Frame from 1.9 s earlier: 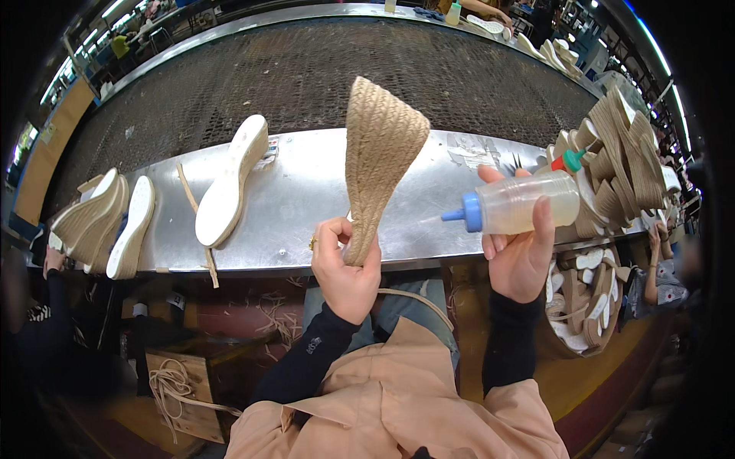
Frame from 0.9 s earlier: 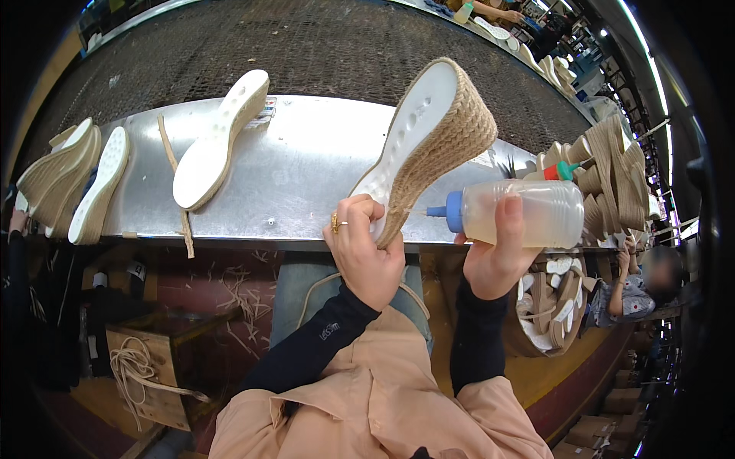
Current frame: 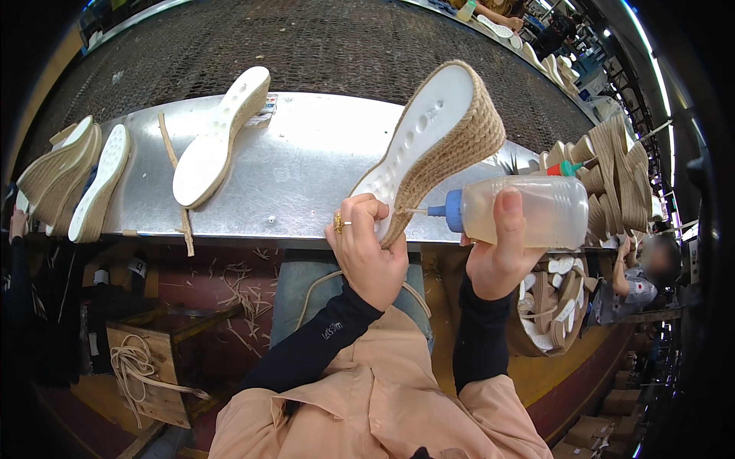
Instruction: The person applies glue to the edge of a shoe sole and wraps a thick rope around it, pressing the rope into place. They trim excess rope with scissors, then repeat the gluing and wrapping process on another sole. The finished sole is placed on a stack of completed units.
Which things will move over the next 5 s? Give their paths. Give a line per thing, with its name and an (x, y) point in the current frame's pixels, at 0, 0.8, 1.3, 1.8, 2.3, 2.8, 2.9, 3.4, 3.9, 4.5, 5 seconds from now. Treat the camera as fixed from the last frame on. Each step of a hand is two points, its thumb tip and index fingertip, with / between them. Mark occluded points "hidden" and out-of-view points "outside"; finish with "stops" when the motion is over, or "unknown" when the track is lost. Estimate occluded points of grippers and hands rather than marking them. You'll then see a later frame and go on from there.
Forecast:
jute-wrapped white wedge sole: (427, 149) (424, 149) (417, 148) (389, 154) (364, 202) (350, 205) (347, 205) (343, 206) (346, 205) (345, 205) (356, 203)
glue bottle with blue cap: (517, 212) (509, 223) (503, 216) (499, 186) (499, 169) (508, 173) stops
left hand: (395, 223)/(384, 213) (393, 223)/(382, 212) (387, 228)/(380, 213) (334, 206)/(333, 197) (320, 206)/(336, 170) (336, 195)/(323, 193) (335, 195)/(323, 194) (329, 194)/(315, 195) (334, 195)/(325, 193) (334, 195)/(326, 192) (270, 146)/(245, 124)
right hand: (507, 190)/(502, 185) (495, 212)/(494, 193) (522, 209)/(483, 191) (525, 188)/(498, 171) (508, 184)/(495, 151) (371, 197)/(374, 190) (371, 197)/(373, 194) (372, 198)/(377, 195) (373, 200)/(379, 198) (374, 198)/(381, 193) (439, 210)/(444, 202)

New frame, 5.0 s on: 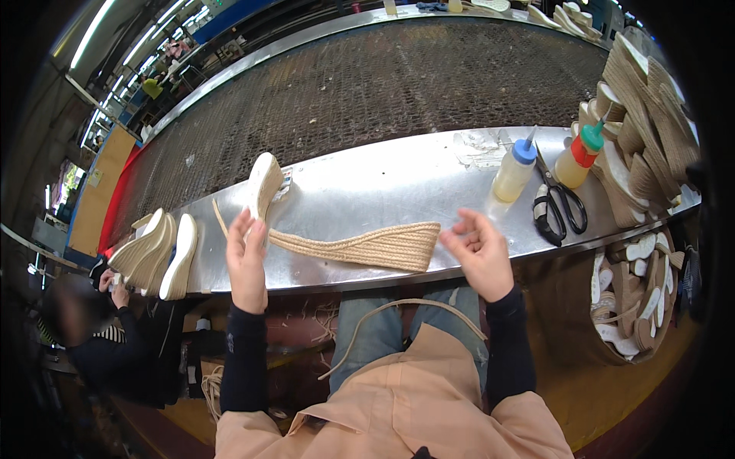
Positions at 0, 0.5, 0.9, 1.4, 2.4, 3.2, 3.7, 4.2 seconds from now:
jute-wrapped white wedge sole: (358, 248) (347, 256) (354, 273) (399, 277) (423, 315) (427, 323) (416, 308) (423, 296)
left hand: (271, 223)/(259, 207) (293, 288)/(266, 234) (293, 301)/(276, 242) (277, 247)/(320, 220) (316, 254)/(348, 254) (322, 252)/(355, 258) (310, 264)/(342, 251) (302, 240)/(344, 228)
right hand: (439, 236)/(453, 224) (428, 276)/(455, 218) (439, 308)/(471, 235) (456, 340)/(504, 270) (448, 386)/(513, 352) (456, 393)/(527, 352) (448, 388)/(519, 352) (455, 378)/(528, 335)

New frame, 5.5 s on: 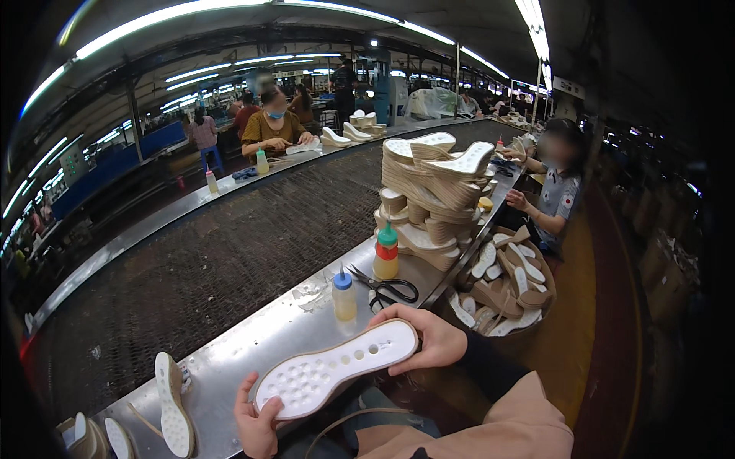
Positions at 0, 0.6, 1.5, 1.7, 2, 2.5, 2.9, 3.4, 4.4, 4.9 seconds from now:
jute-wrapped white wedge sole: (338, 366) (340, 317) (431, 139) (437, 142) (438, 141) hidden hidden hidden hidden hidden
jute-wrapped white wedge sole: (173, 404) (173, 404) (173, 404) (173, 404) (173, 404) (173, 404) (173, 404) (186, 398) (260, 389) (260, 389)
long braided jute rope: (358, 413) (358, 413) (358, 413) (358, 413) (358, 413) (358, 413) (358, 413) (358, 413) (322, 436) outside
left hand: (271, 398)/(259, 377) (285, 353)/(258, 332) (314, 378)/(293, 363) (313, 374)/(296, 362) (314, 373)/(298, 361) (286, 396)/(294, 393) (201, 442)/(170, 433) (188, 428)/(176, 423) outside outside
right hand: (392, 373)/(372, 324) (394, 307)/(376, 290) (455, 125)/(446, 120) (457, 134)/(447, 131) (465, 131)/(449, 124) (347, 321)/(337, 320) (303, 365)/(300, 363) (302, 366)/(297, 354) (378, 418)/(369, 404) (400, 414)/(395, 417)

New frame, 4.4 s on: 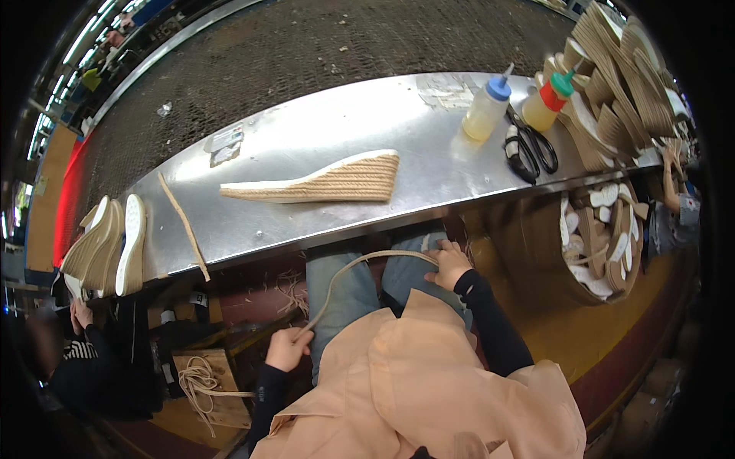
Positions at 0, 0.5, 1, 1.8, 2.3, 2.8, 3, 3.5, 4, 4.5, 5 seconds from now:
long braided jute rope: (358, 260) (325, 293) (329, 308) (329, 347) (335, 355) (317, 348) (335, 347) (345, 361) (299, 358) (324, 342) (350, 342)
left hand: (311, 334)/(309, 336) (173, 292)/(186, 312) (108, 318)/(118, 327) (92, 326)/(96, 315) (110, 317)/(109, 313) (101, 342)/(103, 343) (101, 344)/(104, 348) (112, 340)/(114, 341) (122, 330)/(115, 316) (334, 243)/(341, 225) (400, 249)/(404, 242)
right hand: (426, 274)/(427, 253) (454, 288)/(446, 287) (473, 280)/(465, 276) (459, 347)/(464, 342) (486, 343)/(486, 346) (499, 330)/(500, 318) (463, 342)/(462, 328) (511, 319)/(503, 319) (530, 329)/(535, 322) (504, 268)/(502, 269) (411, 222)/(403, 214)

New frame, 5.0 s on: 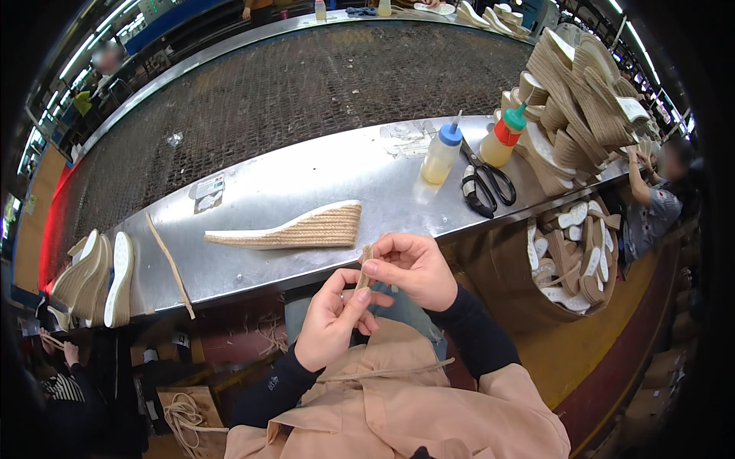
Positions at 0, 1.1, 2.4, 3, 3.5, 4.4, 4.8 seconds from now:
glue bottle with blue cap: (441, 155) (440, 148) (460, 221) (453, 210) (444, 214) (444, 224) (419, 232)
long braided jute rope: (327, 376) (324, 381) (264, 369) (262, 370) (252, 376) stops
left hand: (363, 287)/(368, 281) (364, 276)/(363, 254) (344, 325)/(347, 315) (346, 324)/(346, 315) (331, 330)/(331, 321) (335, 333)/(336, 326) (340, 338)/(342, 328)
right hand: (371, 264)/(365, 257) (442, 180)/(442, 134) (459, 221)/(456, 185) (434, 225)/(446, 154) (440, 219)/(439, 147) (434, 233)/(440, 162) (412, 245)/(417, 183)

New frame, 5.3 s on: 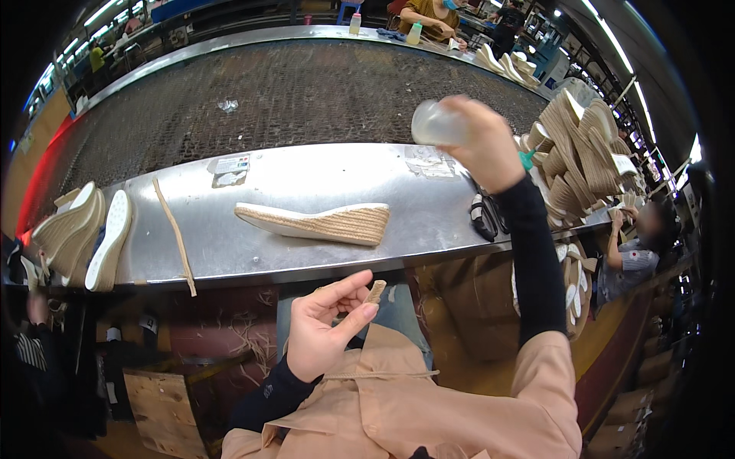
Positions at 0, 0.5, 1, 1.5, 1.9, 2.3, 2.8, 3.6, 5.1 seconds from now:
glue bottle with blue cap: (439, 124) (463, 159) (460, 173) stops
long braided jute rope: (333, 376) (341, 274) (335, 254) (350, 303) (337, 306) (339, 305) (352, 292) (365, 293) (376, 287)
left hand: (375, 309)/(371, 277) (342, 295)/(323, 254) (341, 279)/(308, 243) (304, 275)/(282, 253) (262, 263)/(238, 249) (265, 268)/(239, 248) (262, 275)/(235, 254) (260, 259)/(233, 243) (300, 209)/(227, 203)
right hand: (445, 144)/(449, 123) (437, 159)/(443, 155) (396, 240)/(388, 229) (429, 230)/(424, 221) (441, 207)/(435, 201) (430, 213)/(427, 205) (425, 219)/(425, 214) (412, 207)/(412, 203) (437, 211)/(435, 191)

